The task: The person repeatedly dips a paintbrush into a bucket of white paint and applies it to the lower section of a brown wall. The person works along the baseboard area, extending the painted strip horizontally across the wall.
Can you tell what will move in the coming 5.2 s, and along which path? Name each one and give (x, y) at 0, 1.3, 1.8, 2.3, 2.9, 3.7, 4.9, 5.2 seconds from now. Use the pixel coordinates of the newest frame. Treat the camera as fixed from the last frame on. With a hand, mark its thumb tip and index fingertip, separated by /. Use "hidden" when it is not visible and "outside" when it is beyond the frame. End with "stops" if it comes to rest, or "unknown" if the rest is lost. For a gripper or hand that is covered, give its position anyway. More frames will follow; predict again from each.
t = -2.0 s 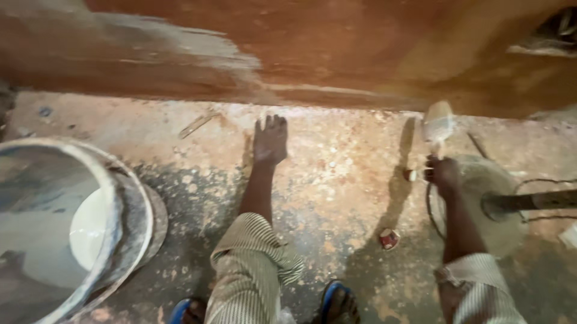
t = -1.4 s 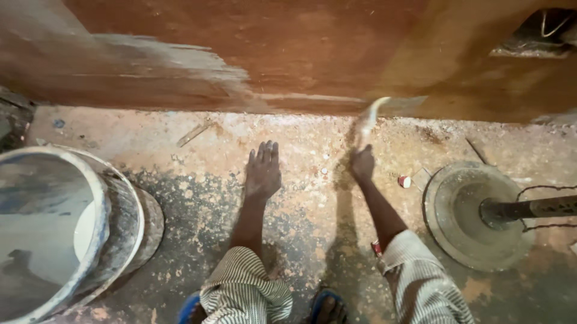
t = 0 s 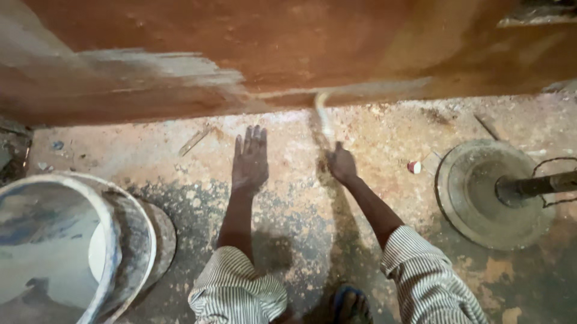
paintbrush with wooden handle: (325, 124) (273, 119) (308, 117) (344, 117) (244, 125) (297, 122) (272, 119) (254, 129)
left hand: (262, 159)/(263, 130) (218, 160)/(217, 129) (214, 160)/(214, 132) (214, 162)/(216, 133) (201, 172)/(197, 143) (207, 164)/(209, 135) (224, 158)/(223, 129) (234, 154)/(231, 124)
right hand: (328, 152)/(340, 147) (274, 147)/(286, 143) (306, 144)/(318, 140) (327, 138)/(340, 140) (245, 149)/(255, 149) (285, 144)/(299, 143) (270, 148)/(285, 143) (269, 155)/(278, 146)

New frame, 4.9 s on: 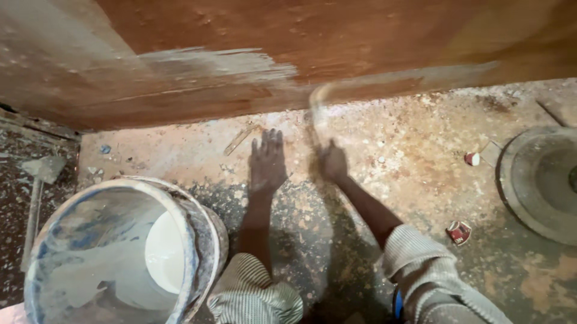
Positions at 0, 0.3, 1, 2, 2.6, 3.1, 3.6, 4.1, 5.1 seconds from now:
paintbrush with wooden handle: (319, 118) (302, 130) (450, 115) (474, 111) (476, 102) (444, 107) (435, 103) (473, 106) (489, 121)
left hand: (278, 161)/(277, 131) (290, 156)/(287, 126) (348, 156)/(350, 126) (361, 150)/(363, 121) (367, 150)/(370, 119) (361, 152)/(363, 121) (352, 153)/(354, 121) (346, 154)/(345, 121) (304, 155)/(303, 126)
right hand: (318, 148)/(332, 142) (318, 155)/(326, 145) (436, 135)/(451, 133) (458, 133)/(472, 132) (467, 131)/(476, 131) (439, 135)/(447, 132) (437, 132)/(443, 128) (451, 130)/(459, 132) (463, 130)/(471, 145)

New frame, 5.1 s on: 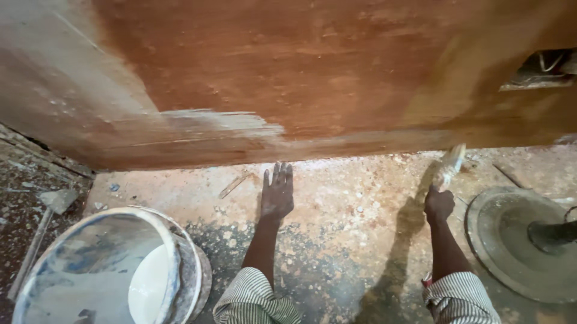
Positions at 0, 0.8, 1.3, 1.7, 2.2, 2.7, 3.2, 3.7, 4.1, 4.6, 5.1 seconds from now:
paintbrush with wooden handle: (448, 170) (301, 159) (425, 169) (275, 174) (405, 165) (335, 163) (405, 155) (414, 161) (357, 162) (461, 169) (298, 172)
left hand: (287, 192)/(287, 166) (263, 200)/(262, 174) (267, 198)/(269, 170) (255, 202)/(255, 177) (273, 200)/(276, 174) (278, 198)/(281, 174) (313, 195)/(317, 169) (312, 196)/(317, 172) (325, 196)/(327, 170) (324, 199)/(325, 172) (285, 199)/(284, 174)
right hand: (427, 176)/(437, 191) (304, 182)/(314, 183) (406, 180)/(411, 192) (289, 196)/(296, 194) (392, 184)/(403, 190) (331, 187)/(340, 183) (404, 175)/(414, 179) (398, 186)/(415, 179) (367, 187)/(377, 183) (440, 182)/(452, 191) (309, 195)/(317, 194)

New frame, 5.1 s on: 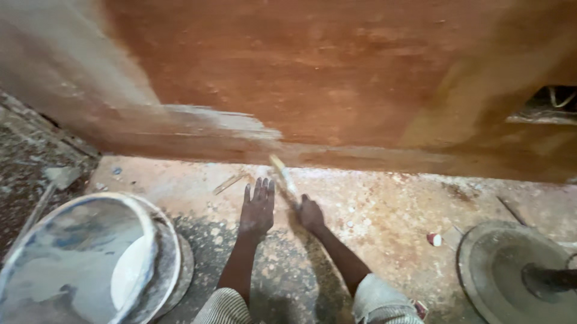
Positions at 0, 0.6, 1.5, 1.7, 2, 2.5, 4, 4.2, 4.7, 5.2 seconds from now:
paintbrush with wooden handle: (288, 181) (386, 190) (340, 183) (371, 199) (293, 181) (267, 177) (451, 199) (418, 187) (339, 181) (438, 192)
left hand: (266, 207)/(269, 183) (229, 199)/(227, 174) (216, 208)/(215, 181) (215, 207)/(215, 181) (207, 209)/(208, 183) (214, 210)/(211, 186) (288, 201)/(293, 175) (295, 204)/(299, 177) (291, 207)/(297, 181) (306, 203)/(312, 178)
right hand: (295, 206)/(303, 205) (361, 196)/(375, 205) (323, 199)/(336, 209) (350, 199)/(358, 216) (272, 198)/(286, 200) (266, 197)/(279, 200) (425, 209)/(434, 222) (398, 202)/(410, 209) (344, 204)/(353, 203) (417, 205)/(430, 211)

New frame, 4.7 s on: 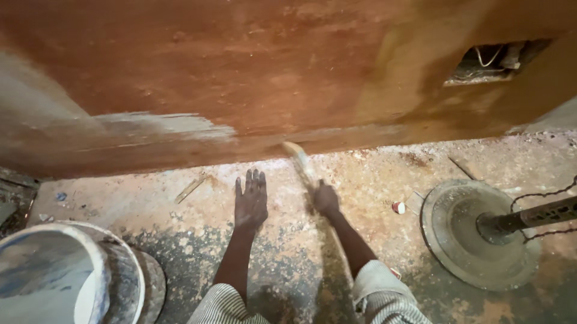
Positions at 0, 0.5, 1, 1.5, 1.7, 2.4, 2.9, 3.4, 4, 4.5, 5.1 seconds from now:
paintbrush with wooden handle: (304, 166) (396, 161) (325, 166) (421, 165) (358, 160) (429, 163) (243, 175) (268, 207) (230, 201) (172, 188) (20, 291)
left hand: (258, 200)/(260, 173) (272, 194)/(274, 167) (274, 196)/(274, 169) (279, 196)/(281, 171) (280, 196)/(282, 171) (270, 196)/(273, 168) (270, 195)/(270, 159) (263, 181)/(270, 153) (177, 191)/(170, 158) outside outside
right hand: (311, 187)/(320, 185) (380, 177)/(392, 180) (329, 193)/(338, 189) (405, 175)/(415, 183) (352, 181)/(362, 182) (410, 174)/(419, 184) (279, 201)/(288, 198) (274, 217)/(282, 212) (249, 215)/(259, 219) (211, 211)/(213, 217) (48, 289)/(79, 288)

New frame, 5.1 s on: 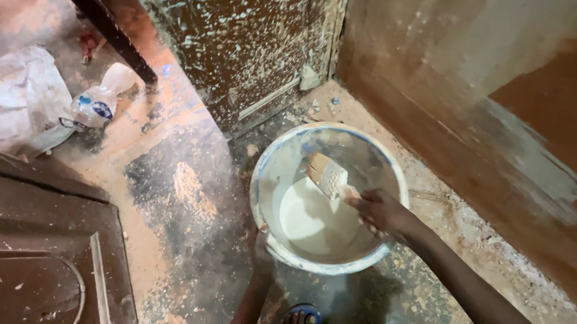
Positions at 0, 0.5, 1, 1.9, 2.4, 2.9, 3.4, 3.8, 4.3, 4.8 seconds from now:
paintbrush with wooden handle: (334, 182) (296, 220) (327, 187) (313, 168) (323, 179) (330, 156) (334, 178) (405, 218) (387, 218) (427, 245)
left hand: (265, 230)/(269, 217) (270, 228)/(262, 208) (273, 226)/(268, 204) (271, 220)/(267, 199) (272, 218)/(267, 197) (268, 221)/(265, 200) (270, 227)/(269, 208) (271, 228)/(271, 218) (289, 219)/(290, 213) (262, 208)/(264, 197)
right hand: (350, 200)/(359, 218) (319, 230)/(324, 228) (341, 190)/(344, 192) (325, 185)/(330, 186) (341, 191)/(326, 201) (335, 175)/(327, 175) (345, 203)/(338, 202) (452, 250)/(458, 241) (422, 242)/(434, 256) (462, 277)/(489, 303)

